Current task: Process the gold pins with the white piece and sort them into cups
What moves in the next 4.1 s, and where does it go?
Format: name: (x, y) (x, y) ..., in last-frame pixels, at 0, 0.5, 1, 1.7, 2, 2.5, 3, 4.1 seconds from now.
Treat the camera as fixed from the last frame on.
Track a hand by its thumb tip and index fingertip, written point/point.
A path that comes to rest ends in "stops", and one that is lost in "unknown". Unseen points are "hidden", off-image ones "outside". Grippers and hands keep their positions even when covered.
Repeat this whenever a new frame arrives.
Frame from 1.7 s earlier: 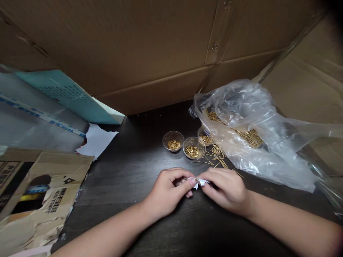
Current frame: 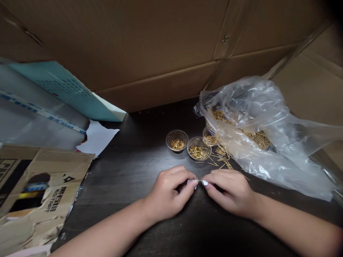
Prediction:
small white paper piece: (195, 185) (194, 186) (195, 186) (195, 186) (195, 186) (188, 183) hidden hidden
left hand: (196, 183)/(199, 185) (195, 183)/(200, 185) (195, 186)/(199, 186) (193, 190)/(198, 190) (194, 185)/(201, 180) (195, 183)/(198, 184) (184, 174)/(191, 175) (179, 139)/(179, 143)
right hand: (206, 183)/(202, 187) (206, 186)/(202, 190) (206, 189)/(201, 188) (203, 188)/(204, 195) (204, 185)/(202, 190) (204, 183)/(202, 187) (206, 180)/(204, 185) (205, 178)/(204, 184)

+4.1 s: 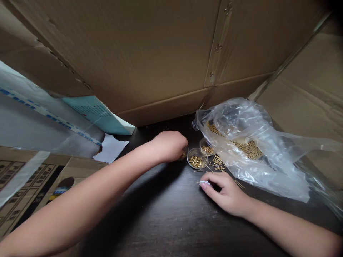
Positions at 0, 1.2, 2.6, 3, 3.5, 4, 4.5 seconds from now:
small white paper piece: hidden (185, 188) (197, 187) (198, 187) (197, 188) (193, 186) (194, 188)
small white paper piece: (204, 183) (207, 193) (210, 187) (208, 186) (206, 185) (209, 179) (209, 185)
left hand: (180, 149)/(181, 153) (202, 183)/(205, 192) (201, 185)/(200, 187) (199, 186)/(201, 186) (197, 185)/(201, 188) (196, 185)/(198, 191) (196, 186)/(198, 191)
right hand: (202, 183)/(202, 189) (209, 191)/(202, 185) (208, 186)/(202, 186) (206, 186)/(201, 186) (205, 186)/(199, 186) (208, 181)/(209, 189) (205, 186)/(211, 194)

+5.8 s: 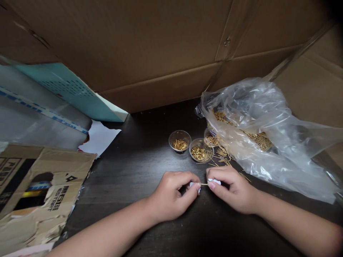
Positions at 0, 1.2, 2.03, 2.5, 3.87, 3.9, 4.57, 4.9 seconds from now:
small white paper piece: (214, 182) (213, 181) (211, 186) (207, 186) (207, 189) (208, 189) (207, 187) (207, 191)
left hand: (199, 186)/(201, 190) (200, 187)/(200, 193) (198, 191)/(200, 198) (198, 192)/(198, 198) (200, 193)/(197, 198) (199, 193)/(197, 199) stops
right hand: (208, 183)/(219, 193) (206, 183)/(216, 191) (204, 187)/(218, 195) (206, 189)/(214, 197) (206, 191)/(213, 200) (207, 191)/(213, 200) stops

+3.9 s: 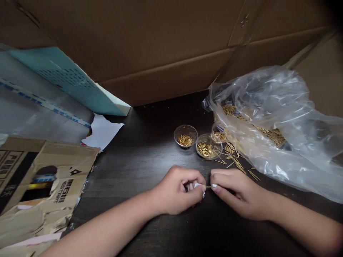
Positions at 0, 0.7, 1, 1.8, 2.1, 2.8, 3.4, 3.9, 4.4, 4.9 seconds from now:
small white paper piece: (199, 188) (199, 188) (199, 189) (201, 186) (202, 185) (200, 178) (199, 178) (199, 178) (200, 180) (200, 181)
small white paper piece: (214, 186) (213, 185) (214, 188) (212, 186) (217, 181) (217, 179) (213, 177) stops
thin gold pin: (208, 187) (209, 186) (208, 187) (207, 187) (210, 182) (209, 177) (207, 175) (207, 176) stops
left hand: (206, 191)/(203, 196) (202, 190)/(206, 196) (203, 191)/(203, 196) (200, 191)/(202, 197) (205, 184)/(208, 189) (205, 177)/(207, 182) (204, 178)/(205, 183) (203, 177)/(204, 183) (201, 181)/(204, 184) (201, 179)/(203, 184)
right hand: (213, 189)/(220, 198) (213, 187)/(217, 197) (214, 189)/(217, 198) (212, 187)/(215, 197) (215, 182)/(214, 191) (217, 179)/(209, 176) (215, 177)/(208, 178) (214, 178)/(208, 179) (217, 180)/(207, 179) (213, 178)/(207, 183)

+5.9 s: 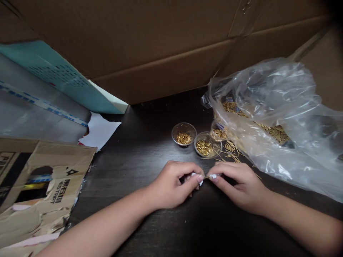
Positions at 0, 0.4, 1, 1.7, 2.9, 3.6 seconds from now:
small white paper piece: (213, 176) (213, 177) (210, 181) (208, 186) (212, 177) (225, 178)
left hand: (204, 178)/(204, 183) (203, 179)/(204, 183) (200, 181)/(205, 183) (200, 183)/(199, 190) (200, 178)/(203, 181) (201, 178)/(204, 180)
right hand: (212, 177)/(208, 181) (212, 177)/(209, 183) (213, 180)/(208, 184) (216, 187)/(206, 185) (213, 177)/(205, 175) (214, 177)/(209, 179)

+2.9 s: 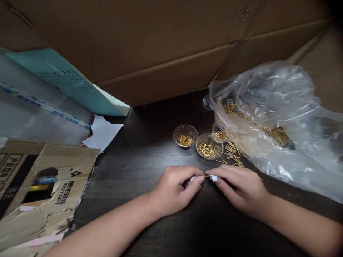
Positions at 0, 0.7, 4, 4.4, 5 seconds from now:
small white paper piece: (214, 178) (227, 179) hidden hidden hidden
thin gold pin: hidden hidden hidden (213, 121) (208, 156)
right hand: (215, 178)/(207, 176) (215, 178)/(211, 180) (224, 131)/(224, 137) (224, 140)/(230, 143) (215, 194)/(204, 190)

